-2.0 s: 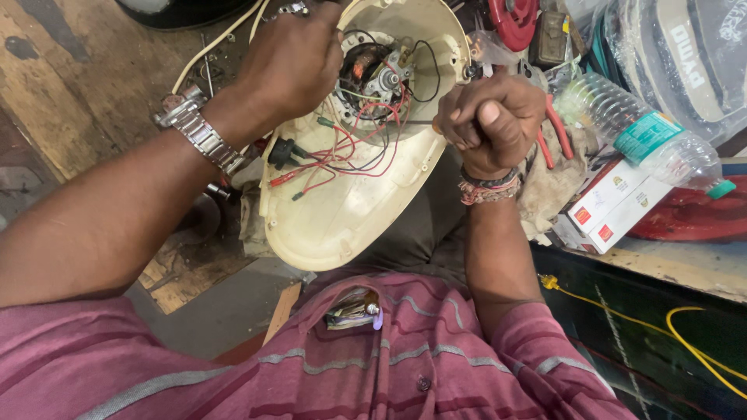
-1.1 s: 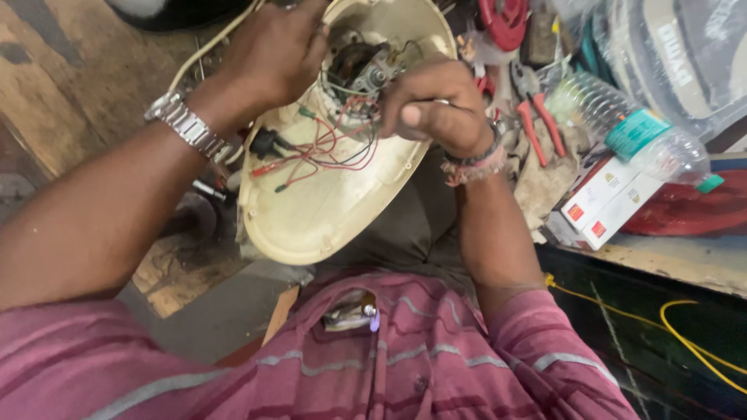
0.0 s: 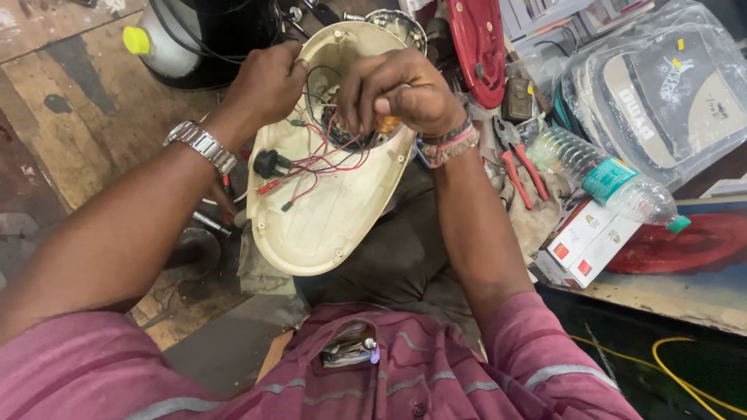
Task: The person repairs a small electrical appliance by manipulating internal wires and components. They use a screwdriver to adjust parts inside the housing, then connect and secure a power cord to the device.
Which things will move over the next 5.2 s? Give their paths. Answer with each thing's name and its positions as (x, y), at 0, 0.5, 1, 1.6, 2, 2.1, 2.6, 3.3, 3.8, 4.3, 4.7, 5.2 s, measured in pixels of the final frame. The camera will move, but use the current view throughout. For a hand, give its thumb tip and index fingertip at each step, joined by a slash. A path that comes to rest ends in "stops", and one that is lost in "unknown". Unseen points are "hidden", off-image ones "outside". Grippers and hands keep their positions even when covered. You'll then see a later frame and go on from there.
cream plastic appliance housing with motor and wires: (335, 152) (332, 154) (369, 172) (360, 182) (362, 176) (361, 177) (363, 178) (349, 165) (330, 152) (337, 150) (348, 149) (348, 149)
orange-handled screwdriver: (383, 124) (395, 109) (486, 124) (421, 100) (410, 71) (411, 73) (428, 81) (382, 45) (356, 20) (465, 75) (568, 126) (474, 129)
cream power cord with ribbed strain relief: (237, 88) (237, 88) (237, 88) (237, 88) (237, 88) (237, 88) (237, 88) (237, 88) (237, 88) (247, 88) (254, 89) (272, 68)
left hand: (306, 61)/(302, 62) (307, 61)/(308, 57) (351, 88)/(350, 86) (360, 107)/(359, 99) (351, 96)/(351, 89) (352, 98)/(350, 89) (352, 100)/(350, 91) (330, 78)/(331, 70) (307, 63)/(313, 53) (315, 64)/(312, 59) (251, 93)/(263, 87) (263, 64)/(275, 62)
right hand: (384, 98)/(370, 117) (414, 65)/(403, 68) (603, 134)/(564, 127) (473, 79)/(454, 75) (413, 64)/(445, 24) (415, 74)/(451, 26) (437, 79)/(470, 38) (387, 56)/(378, 0) (370, 25)/outside unknown

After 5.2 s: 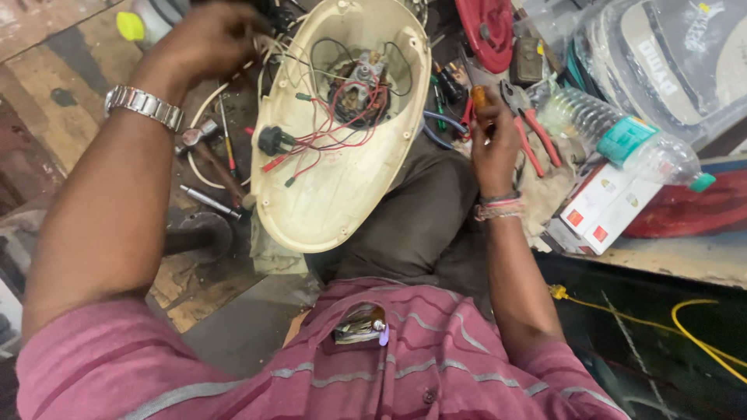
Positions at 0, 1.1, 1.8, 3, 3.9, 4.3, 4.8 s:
orange-handled screwdriver: (479, 96) (430, 76) stops
cream power cord with ribbed strain relief: (259, 49) (410, 13) (428, 32) (424, 39) (428, 37) (415, 32) (419, 35)
left hand: (251, 46)/(263, 43) (353, 74)/(364, 26) (357, 79)/(369, 56) (354, 81)/(370, 59) (353, 86)/(354, 58) (342, 84)/(356, 47) (357, 85)/(346, 49)
right hand: (477, 122)/(485, 107) (437, 31)/(431, 14) (450, 48)/(454, 33) (428, 48)/(425, 34) (455, 49)/(449, 35) (436, 37)/(434, 24) (428, 35)/(421, 25)

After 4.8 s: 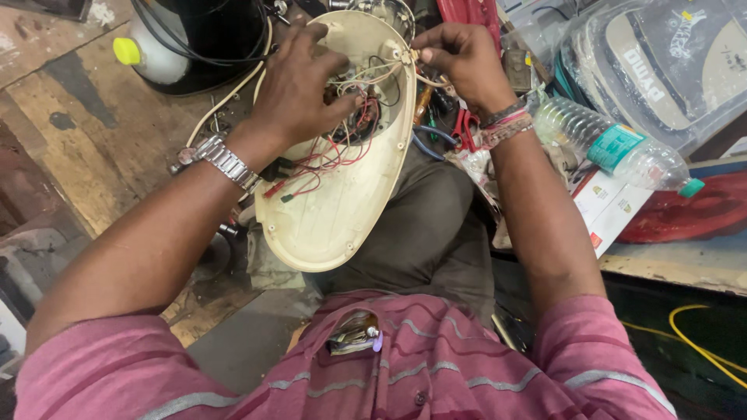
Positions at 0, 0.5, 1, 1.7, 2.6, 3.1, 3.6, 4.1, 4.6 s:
cream power cord with ribbed strain relief: (413, 56) (417, 56) (415, 60) (382, 73) (371, 71) (380, 80) (378, 85) (386, 88) (381, 81)
left hand: (355, 103)/(344, 69) (351, 107)/(344, 70) (351, 118)/(347, 73) (364, 89)/(355, 77) (366, 88)/(366, 78) (371, 93)/(372, 73) (372, 93)/(362, 95) (371, 97)/(373, 88) (363, 95)/(361, 77)
right hand: (423, 54)/(416, 44) (423, 62)/(419, 50) (422, 46)/(427, 50) (381, 86)/(382, 61) (399, 77)/(399, 61) (385, 99)/(380, 60) (378, 103)/(379, 73) (393, 102)/(393, 77) (402, 91)/(404, 72)

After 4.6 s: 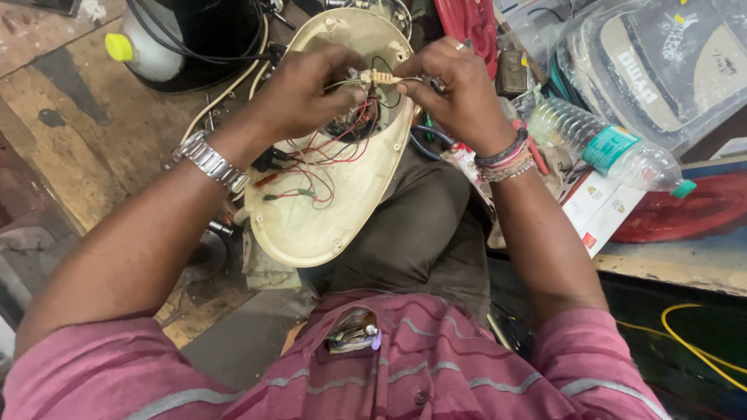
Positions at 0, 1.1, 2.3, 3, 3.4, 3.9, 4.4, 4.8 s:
cream power cord with ribbed strain relief: (381, 78) (376, 83) (371, 88) (379, 76) (374, 78) (382, 86) (404, 102) (408, 85)
left hand: (362, 92)/(361, 75) (366, 94)/(369, 69) (371, 104)/(381, 80) (366, 80)/(369, 79) (364, 89)/(357, 90) (371, 97)/(348, 111) (382, 123)/(347, 134) (360, 99)/(350, 112)
right hand: (402, 88)/(404, 70) (387, 92)/(392, 76) (396, 104)/(385, 79) (383, 100)/(377, 53) (379, 101)/(370, 60) (395, 98)/(401, 76) (414, 112)/(414, 83) (421, 105)/(421, 75)

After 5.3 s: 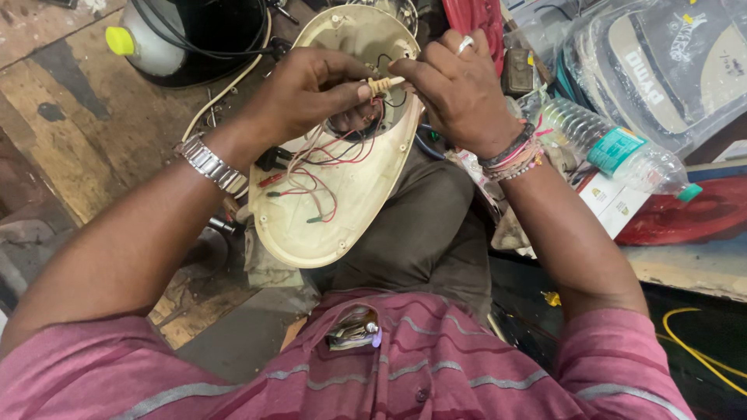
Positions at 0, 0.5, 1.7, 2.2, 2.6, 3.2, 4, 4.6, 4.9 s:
cream power cord with ribbed strain relief: (382, 85) (381, 90) (369, 74) (378, 82) (382, 97) (386, 80) (380, 103) (399, 113) (401, 79)
left hand: (366, 89)/(378, 86) (368, 103)/(372, 74) (362, 74)/(377, 71) (368, 90)/(384, 81) (373, 100)/(385, 84) (374, 88)/(370, 79) (376, 104)/(371, 106) (381, 126)/(371, 136) (352, 83)/(362, 92)
right hand: (412, 88)/(400, 67) (395, 102)/(412, 104) (392, 87)/(392, 61) (400, 96)/(397, 76) (393, 107)/(394, 87) (383, 100)/(379, 61) (383, 115)/(382, 86) (412, 125)/(416, 101) (425, 91)/(418, 68)

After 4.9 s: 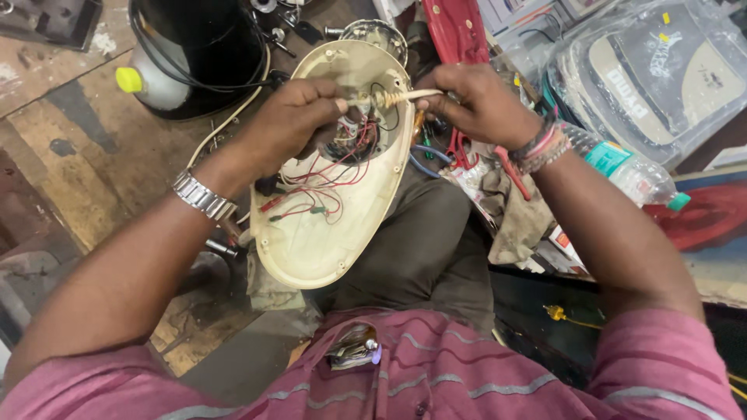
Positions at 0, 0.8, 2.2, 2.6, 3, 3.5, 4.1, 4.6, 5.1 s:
cream power cord with ribbed strain relief: (393, 99) (380, 110) (377, 116) (395, 138) (403, 133) (390, 100) (383, 121) (401, 127) (373, 101)
left hand: (347, 106)/(357, 114) (368, 119)/(368, 137) (370, 123)/(364, 140) (383, 138)/(376, 157) (383, 138)/(376, 155) (361, 110)/(362, 113) (380, 127)/(379, 142) (382, 137)/(371, 148) (364, 118)/(369, 120)
right hand: (416, 109)/(409, 89) (409, 105)/(390, 84) (388, 132)/(376, 101) (404, 150)/(408, 126) (410, 142)/(410, 117) (398, 107)/(398, 85) (402, 127)/(385, 99) (411, 138)/(401, 107) (406, 107)/(401, 89)

